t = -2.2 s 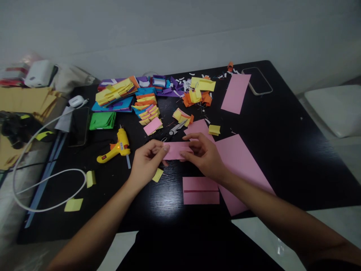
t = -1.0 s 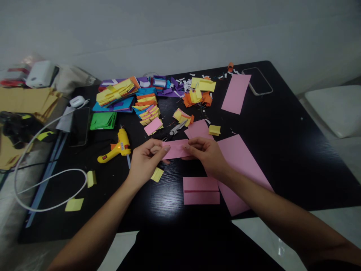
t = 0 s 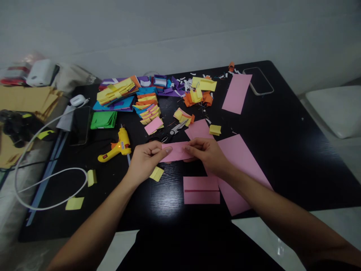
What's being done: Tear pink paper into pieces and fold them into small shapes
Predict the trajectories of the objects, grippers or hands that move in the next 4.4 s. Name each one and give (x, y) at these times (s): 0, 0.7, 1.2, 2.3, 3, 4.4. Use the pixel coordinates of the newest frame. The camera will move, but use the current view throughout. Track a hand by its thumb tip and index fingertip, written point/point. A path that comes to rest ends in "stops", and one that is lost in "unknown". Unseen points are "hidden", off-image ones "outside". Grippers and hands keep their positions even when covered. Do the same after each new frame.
left hand: (174, 149)/(169, 154) (178, 154)/(175, 157) (177, 154)/(174, 157) (170, 146)/(165, 149) (169, 143)/(167, 150) (164, 142)/(162, 152)
right hand: (182, 149)/(185, 150) (179, 153)/(185, 159) (180, 153)/(184, 158) (182, 147)/(185, 146) (183, 146)/(185, 144) (186, 144)/(189, 149)

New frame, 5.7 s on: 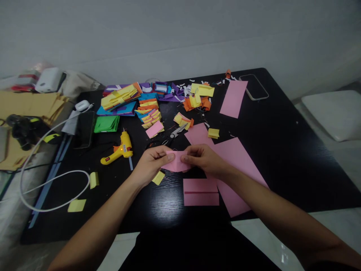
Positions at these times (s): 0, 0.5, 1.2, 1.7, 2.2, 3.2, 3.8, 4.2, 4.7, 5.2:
small folded pink paper strip: (177, 161) (175, 160) (176, 152) (177, 149) (176, 147) (177, 152) (177, 159) (180, 169) (180, 167) (180, 165)
left hand: (177, 156)/(176, 157) (175, 158)/(174, 158) (175, 150)/(169, 155) (171, 147)/(169, 150) (169, 146)/(166, 144) (159, 137)/(157, 138) (168, 149)/(162, 133) (180, 158)/(179, 155) (178, 157)/(177, 155) (175, 157)/(177, 157)
right hand: (178, 161)/(183, 162) (178, 157)/(180, 152) (183, 149)/(186, 151) (184, 146)/(186, 149) (185, 145)/(186, 145) (186, 145)/(186, 143) (185, 148)/(182, 146) (180, 155)/(180, 149) stops

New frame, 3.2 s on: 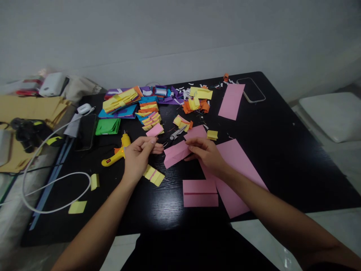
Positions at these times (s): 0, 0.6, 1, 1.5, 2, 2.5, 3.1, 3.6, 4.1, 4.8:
small folded pink paper strip: (177, 154) (177, 161) (179, 170) (179, 168) (180, 166) (176, 162) (179, 154) (178, 158) (179, 163) (183, 166)
left hand: (159, 139)/(157, 140) (168, 150)/(162, 135) (180, 160)/(178, 157) (178, 158)/(177, 156) (175, 158)/(176, 159) (175, 153)/(172, 157) (178, 155)/(173, 157) (183, 161)/(177, 157) (179, 158)/(175, 150) (177, 159)/(178, 160)
right hand: (185, 147)/(185, 145) (184, 150)/(181, 148) (179, 157)/(180, 151) (179, 158)/(180, 155) (179, 156)/(179, 153) (175, 167)/(178, 156) (182, 152)/(188, 142) (179, 154)/(182, 150) (179, 155)/(181, 153) (179, 158)/(182, 154)

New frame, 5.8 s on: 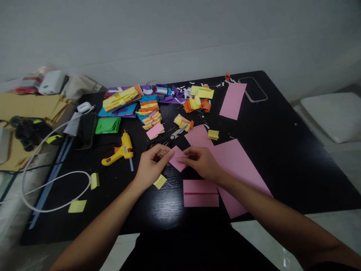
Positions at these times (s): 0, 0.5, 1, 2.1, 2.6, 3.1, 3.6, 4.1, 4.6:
small folded pink paper strip: (178, 159) (172, 151) (175, 152) (178, 156) (178, 159) (179, 159) (180, 154) stops
left hand: (174, 152)/(172, 155) (168, 146)/(165, 147) (170, 149)/(166, 151) (177, 156)/(171, 152) (174, 159)/(179, 158) (174, 160)/(178, 160) (176, 156)/(176, 154) stops
right hand: (176, 161)/(178, 158) (179, 164)/(180, 150) (180, 155)/(184, 147) (179, 162)/(178, 153) (181, 161)/(177, 158) (180, 159)/(179, 159) (179, 155)/(181, 154) (181, 162)/(178, 145) (179, 166)/(177, 147)

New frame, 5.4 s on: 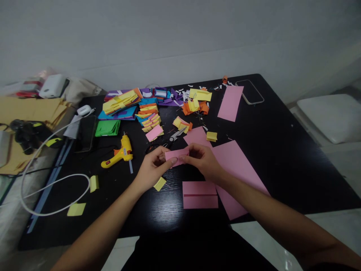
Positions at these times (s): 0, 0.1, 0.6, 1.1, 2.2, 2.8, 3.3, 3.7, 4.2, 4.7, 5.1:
small folded pink paper strip: (177, 157) (177, 158) (175, 157) (177, 151) (179, 159) (178, 166) (175, 155) (177, 157) (176, 157) (175, 159) (175, 162)
left hand: (178, 160)/(173, 159) (178, 160)/(176, 160) (177, 158)/(174, 160) (170, 154)/(172, 147) (177, 165)/(176, 151) (176, 164)/(175, 152) (174, 156)/(171, 153) (170, 156)/(173, 155) (174, 162)/(176, 154) (176, 160)/(175, 157) (175, 160)/(176, 158)
right hand: (178, 159)/(185, 156) (178, 160)/(184, 158) (179, 156)/(182, 156) (182, 154)/(181, 150) (180, 159)/(178, 148) (177, 162)/(177, 157) (180, 154)/(184, 151) (184, 153)/(183, 153) (179, 159)/(181, 151) (178, 159)/(179, 155) (178, 160)/(179, 156)

